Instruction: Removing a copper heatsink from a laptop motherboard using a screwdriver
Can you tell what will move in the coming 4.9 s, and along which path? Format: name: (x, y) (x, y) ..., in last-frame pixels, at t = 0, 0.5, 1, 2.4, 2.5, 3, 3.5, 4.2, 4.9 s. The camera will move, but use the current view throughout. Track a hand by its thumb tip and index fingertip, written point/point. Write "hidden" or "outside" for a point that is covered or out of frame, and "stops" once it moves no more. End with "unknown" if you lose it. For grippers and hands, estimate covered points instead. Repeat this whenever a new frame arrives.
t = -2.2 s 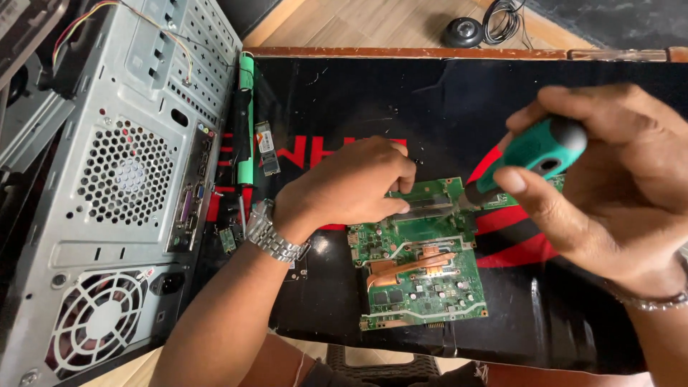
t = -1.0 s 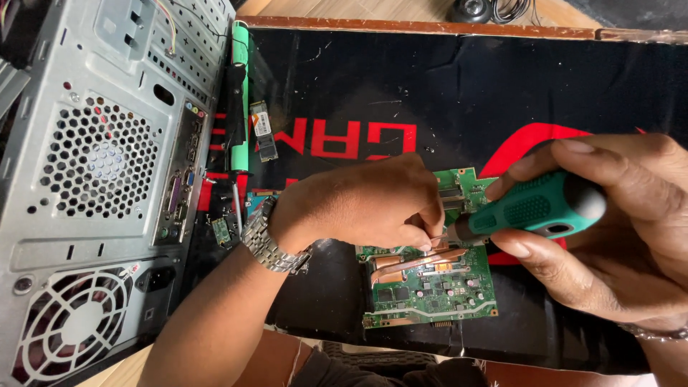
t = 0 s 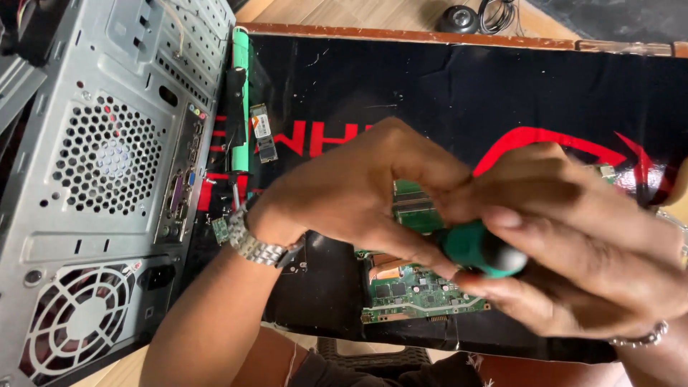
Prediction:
green-handled screwdriver: (473, 246) (469, 227) (476, 216) (482, 220) (480, 209) (482, 207) (476, 203) (482, 213) (491, 187)
left hand: (449, 280)/(449, 241) (473, 275)/(452, 243) (460, 258)/(442, 246) (459, 277)/(451, 233) (459, 248)/(439, 252) (464, 268)/(451, 228) (463, 271)/(428, 223) (462, 270)/(454, 228) (466, 248)/(458, 223)
right hand: (467, 286)/(499, 217) (479, 265)/(513, 184) (488, 244)/(516, 170) (485, 259)/(527, 170) (515, 230)/(531, 161) (488, 251)/(529, 154) (480, 227)/(525, 141) (490, 238)/(527, 151) (517, 219)/(555, 111)

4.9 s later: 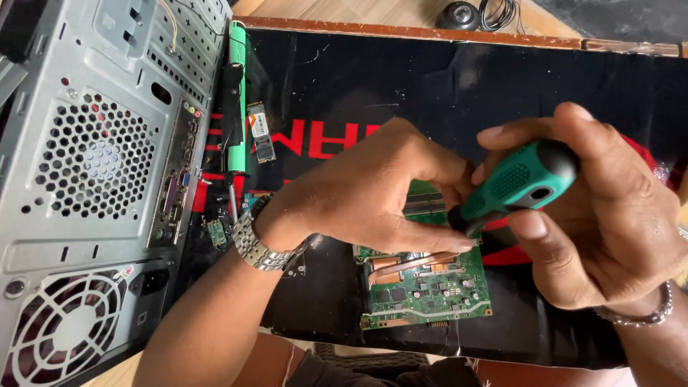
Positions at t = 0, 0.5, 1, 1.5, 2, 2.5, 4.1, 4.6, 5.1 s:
green-handled screwdriver: (503, 191) (564, 155) (567, 148) (567, 149) (570, 149) (579, 146) (525, 221) (486, 255) (460, 273)
left hand: (476, 255)/(467, 228) (398, 231)/(380, 236) (396, 223)/(389, 248) (404, 225)/(391, 252) (402, 230)/(391, 248) (402, 244)/(390, 247) (413, 224)/(392, 192) (380, 253)/(381, 222) (389, 235)/(408, 239)
right hand: (528, 224)/(576, 112) (612, 170)/(684, 52) (589, 168)/(676, 51) (592, 167)/(664, 56) (586, 164)/(653, 59) (591, 161)/(649, 55) (529, 224)/(552, 188) (558, 219)/(463, 226) (424, 316)/(504, 241)

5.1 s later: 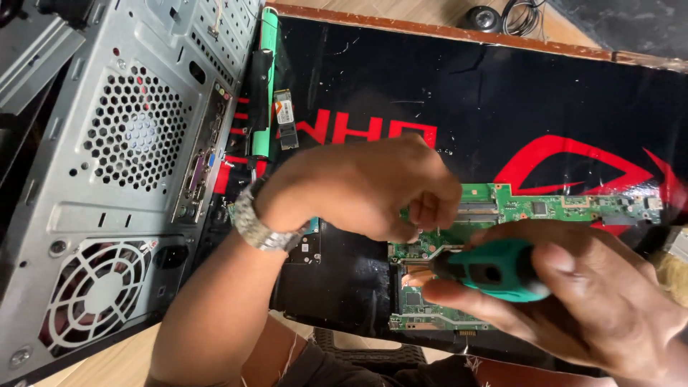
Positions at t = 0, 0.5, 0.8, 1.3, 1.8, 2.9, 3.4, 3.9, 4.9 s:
green-handled screwdriver: (486, 269) (459, 272) (475, 282) (500, 271) (489, 247) (491, 241) (509, 232) (509, 218) (468, 78)
left hand: (410, 229)/(430, 234) (419, 291)/(475, 266) (444, 309)/(443, 291) (463, 312)/(483, 283) (466, 307)/(486, 287) (462, 298)/(476, 276) (464, 283)/(476, 271) (472, 278)/(481, 257) (483, 150)/(469, 117)
right hand: (441, 310)/(542, 237) (458, 291)/(464, 254) (484, 306)/(489, 245) (489, 307)/(522, 239) (506, 285)/(531, 230) (496, 277)/(526, 209) (508, 261)/(569, 187) (506, 244)/(560, 156) (519, 159)/(523, 172)

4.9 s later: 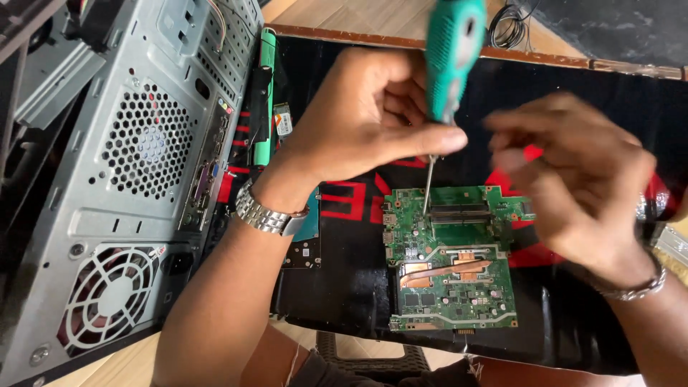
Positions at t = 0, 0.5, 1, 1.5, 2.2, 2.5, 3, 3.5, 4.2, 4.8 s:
green-handled screwdriver: (445, 86) (427, 81) (426, 68) (443, 82) (555, 237) (499, 277) (504, 279) (497, 277) (499, 275) (497, 310)
left hand: (462, 150)/(449, 121) (456, 121)/(444, 98) (454, 117)/(443, 98) (463, 149)/(454, 124) (434, 270)/(453, 225) (415, 268)/(433, 239) (414, 266)/(431, 239) (414, 265)/(432, 241) (419, 266)/(434, 244) (467, 322)/(504, 302)
right hand: (499, 158)/(503, 171) (433, 213)/(426, 196) (473, 153)/(464, 148) (466, 147)/(461, 136) (520, 245)/(526, 201) (487, 301)/(473, 261) (479, 292)/(476, 257) (476, 305)/(504, 252) (478, 311)/(511, 240) (514, 311)/(483, 345)

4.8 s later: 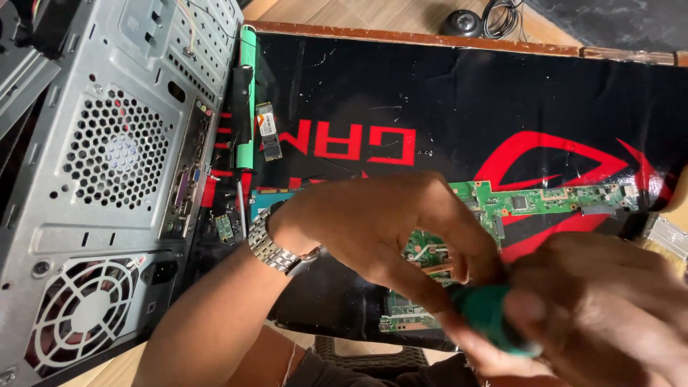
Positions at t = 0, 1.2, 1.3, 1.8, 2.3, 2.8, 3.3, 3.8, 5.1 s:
green-handled screwdriver: (486, 314) (483, 288) (479, 278) (483, 276) (488, 277) (493, 259) (504, 273) (506, 213) (373, 92)
left hand: (453, 330)/(492, 307) (462, 316)/(455, 277) (461, 318)/(453, 276) (459, 320)/(461, 285) (464, 308)/(470, 281) (473, 311)/(478, 269) (477, 314)/(478, 275) (478, 288)/(460, 254) (399, 106)/(352, 120)
right hand: (503, 315)/(474, 348) (481, 362)/(491, 278) (495, 319)/(491, 280) (502, 311)/(493, 286) (512, 306)/(485, 276) (505, 325)/(488, 251) (529, 328)/(497, 250) (620, 251)/(574, 141) (456, 156)/(446, 148)

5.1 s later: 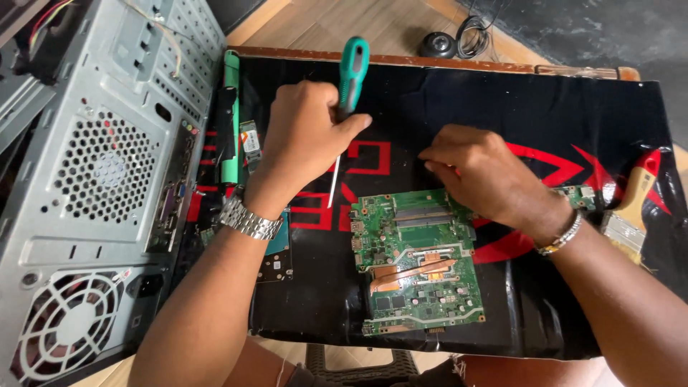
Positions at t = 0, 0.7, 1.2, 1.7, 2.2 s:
green-handled screwdriver: (346, 108) (358, 124) (354, 117) (352, 113) hidden
copper heatsink: (414, 272) (414, 272) (411, 270) (400, 273) (475, 194)
left hand: (371, 120)/(328, 134) (371, 144)/(340, 136) (384, 150)/(356, 146) (386, 149)/(359, 150) (410, 107)/(419, 114)
right hand: (427, 164)/(417, 157) (428, 244)/(428, 220) (419, 282)/(426, 262) (401, 277)/(419, 274) (472, 213)/(454, 217)

